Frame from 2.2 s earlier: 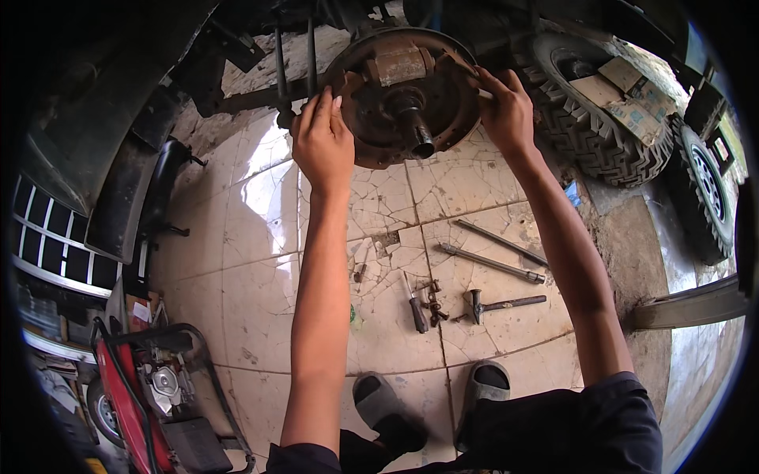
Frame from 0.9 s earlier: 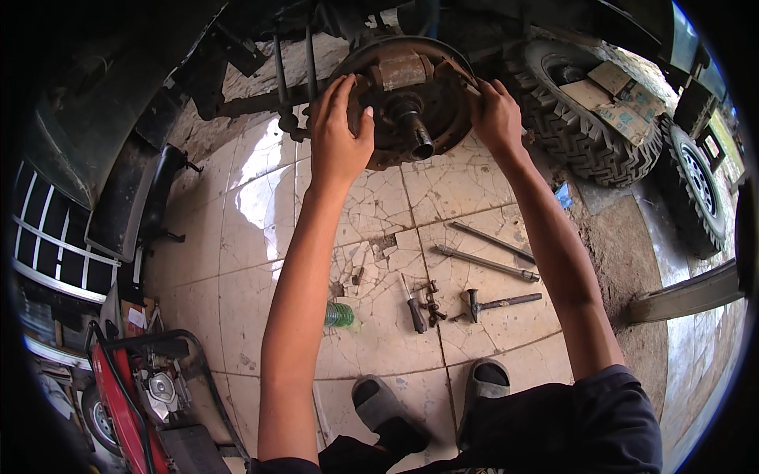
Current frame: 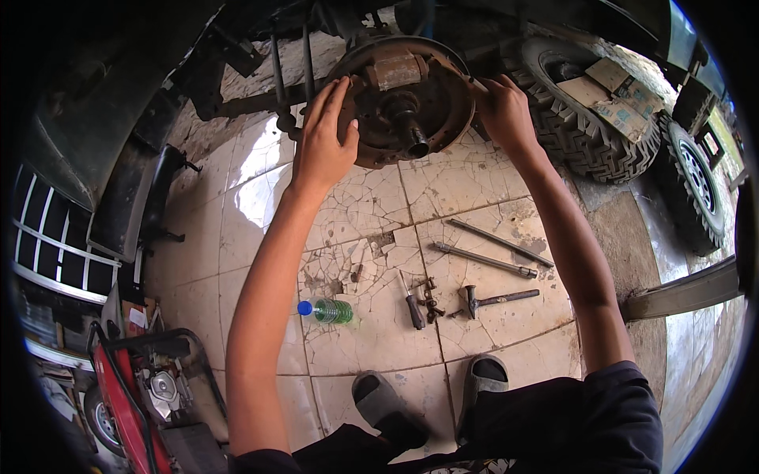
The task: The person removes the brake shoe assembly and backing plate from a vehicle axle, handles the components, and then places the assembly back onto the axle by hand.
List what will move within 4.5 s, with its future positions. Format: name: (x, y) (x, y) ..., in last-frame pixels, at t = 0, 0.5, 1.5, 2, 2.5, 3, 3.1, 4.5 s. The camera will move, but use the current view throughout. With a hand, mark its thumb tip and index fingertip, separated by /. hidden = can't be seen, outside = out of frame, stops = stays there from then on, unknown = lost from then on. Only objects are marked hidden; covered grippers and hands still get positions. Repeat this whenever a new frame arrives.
slim metal chisel: (459, 162) (452, 208) (407, 184) (432, 188) (432, 180) (470, 174) (458, 186) (412, 208)
left hand: (353, 120)/(345, 78) (337, 123)/(325, 103) (339, 116)/(330, 121) (342, 116)/(332, 111) stops
right hand: (472, 84)/(477, 86) (446, 211)/(438, 203) (389, 175)/(382, 167) (430, 186)/(424, 176) (430, 176)/(426, 173) (472, 180)/(468, 172) (460, 192)/(455, 180) (412, 216)/(402, 205)

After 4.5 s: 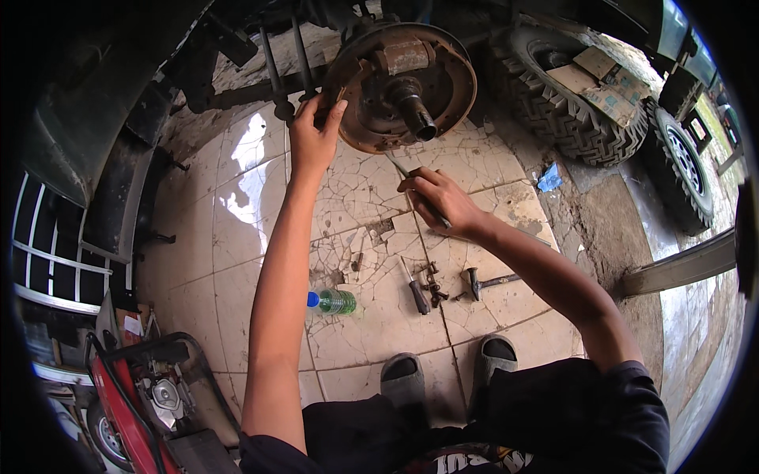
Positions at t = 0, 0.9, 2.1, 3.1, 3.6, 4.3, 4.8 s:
slim metal chisel: (419, 192) (389, 180) (497, 101) (511, 58) (510, 44) (527, 84) (522, 114)
left hand: (344, 103)/(333, 95) (347, 103)/(337, 98) (363, 94)/(339, 78) (351, 92)/(340, 74) (345, 92)/(346, 68) (348, 93)/(349, 68) (341, 96)/(342, 69)
right hand: (419, 200)/(409, 189) (376, 188)/(376, 183) (451, 78)/(449, 74) (478, 45)/(474, 40) (486, 31)/(480, 28) (515, 73)/(509, 73) (504, 106)/(503, 123)

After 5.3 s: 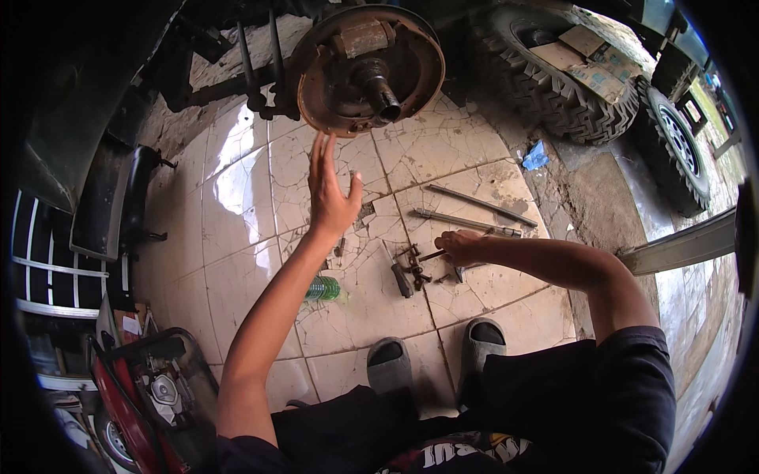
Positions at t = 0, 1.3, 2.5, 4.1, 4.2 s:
slim metal chisel: (439, 252) (410, 242) (418, 183) (416, 217) (414, 223)
small dark brake spring pin: hidden hidden (376, 199) (395, 241) (395, 242)
left hand: (357, 174)/(335, 136) (373, 243)/(366, 232) (368, 202)/(375, 203) (387, 229)/(395, 232) (387, 227)/(396, 233)
right hand: (441, 259)/(443, 250) (420, 251)/(410, 245) (391, 200)/(386, 186) (403, 246)/(411, 243) (404, 250)/(412, 250)

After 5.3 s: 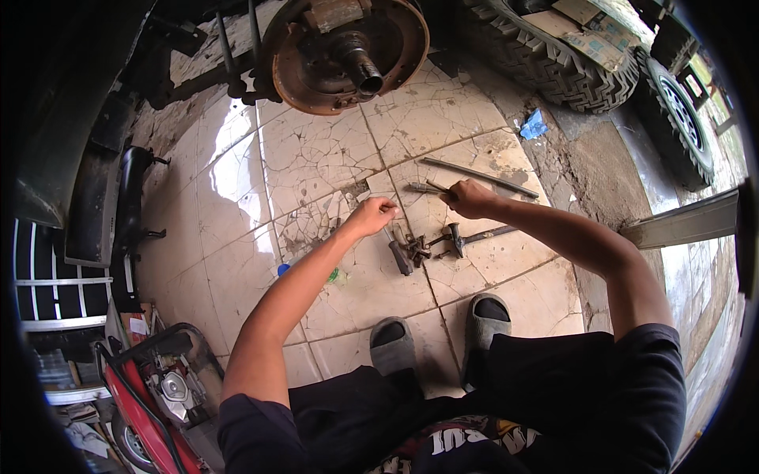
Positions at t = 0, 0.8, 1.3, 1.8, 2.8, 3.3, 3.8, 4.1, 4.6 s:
slim metal chisel: (446, 191) (382, 123) (358, 80) (367, 122) (349, 143) (363, 136) (384, 138) (454, 117) (404, 116)
left hand: (399, 210)/(395, 208) (271, 57)/(258, 52) (300, 47)/(278, 30) (298, 56)/(283, 29) (295, 57)/(281, 49) (296, 58)/(281, 48) (294, 65)/(282, 54) (287, 72)/(275, 58) (288, 76)/(274, 52)
right hand: (439, 197)/(455, 205) (351, 122)/(353, 113) (336, 77)/(335, 67) (355, 107)/(348, 91) (343, 126)/(327, 114) (359, 127)/(353, 116) (392, 131)/(378, 122) (466, 118)/(450, 100) (398, 113)/(394, 101)

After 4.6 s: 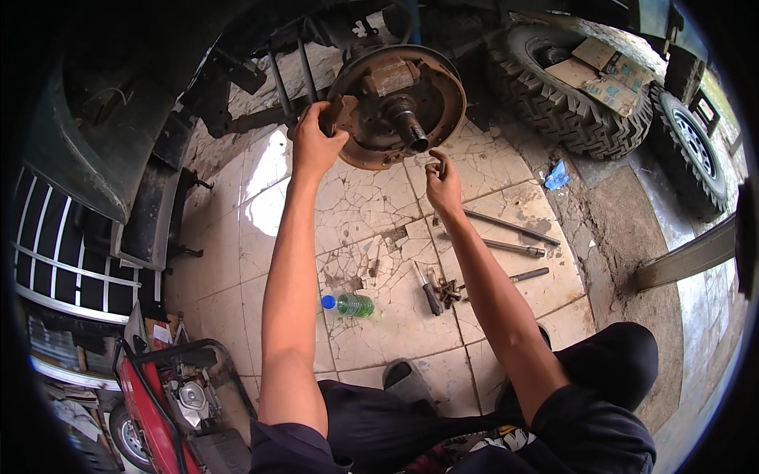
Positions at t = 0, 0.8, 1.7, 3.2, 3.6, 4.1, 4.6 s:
round rusty brake backing plate with shoes: (396, 108) (397, 109) (395, 107) (400, 104) (425, 123) (403, 136) (400, 150)
slim metal chisel: (440, 169) (457, 155) (474, 134) (466, 62) (504, 93) (476, 93) (492, 83)
left hand: (342, 129)/(330, 105) (335, 139)/(324, 118) (343, 118)/(337, 98) (347, 84)/(332, 99) (354, 89)/(357, 103) (342, 112)/(343, 131) (341, 119)/(343, 139)
right hand: (434, 167)/(431, 156) (444, 145)/(445, 148) (458, 120)/(459, 123) (449, 44)/(446, 58) (487, 75)/(480, 97) (467, 81)/(464, 101) (475, 73)/(474, 95)

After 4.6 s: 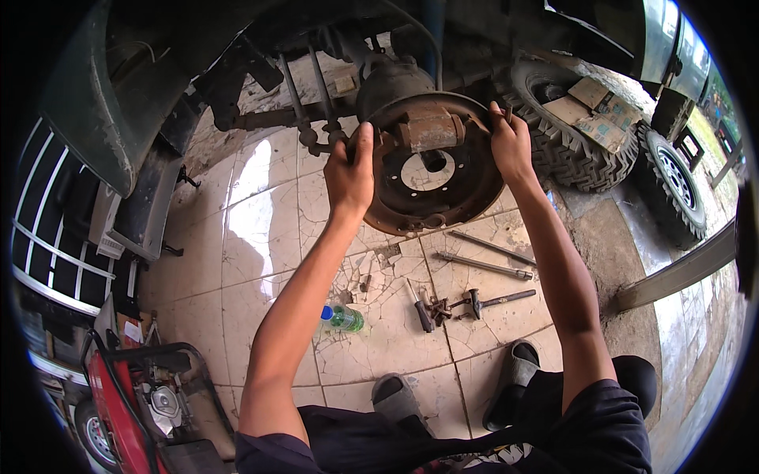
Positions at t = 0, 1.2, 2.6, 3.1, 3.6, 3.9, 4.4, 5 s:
round rusty brake backing plate with shoes: (427, 166) (341, 209) (373, 215) (361, 223) (347, 229) (346, 228) (364, 223) (362, 223)
slim metal chisel: (508, 115) (397, 223) (447, 201) (447, 210) (440, 226) (442, 227) (463, 208) (455, 200)
left hand: (371, 128)/(364, 149) (396, 219)/(404, 212) (315, 231)/(324, 217) (283, 237)/(301, 221) (263, 225)/(292, 213) (262, 221)/(293, 210) (274, 228)/(296, 215) (248, 222)/(278, 211)
right hand: (495, 104)/(489, 124) (409, 239)/(401, 203) (458, 202)/(458, 201) (426, 206)/(423, 227) (412, 233)/(429, 226) (412, 236)/(432, 226) (439, 218)/(435, 230) (430, 214)/(425, 225)

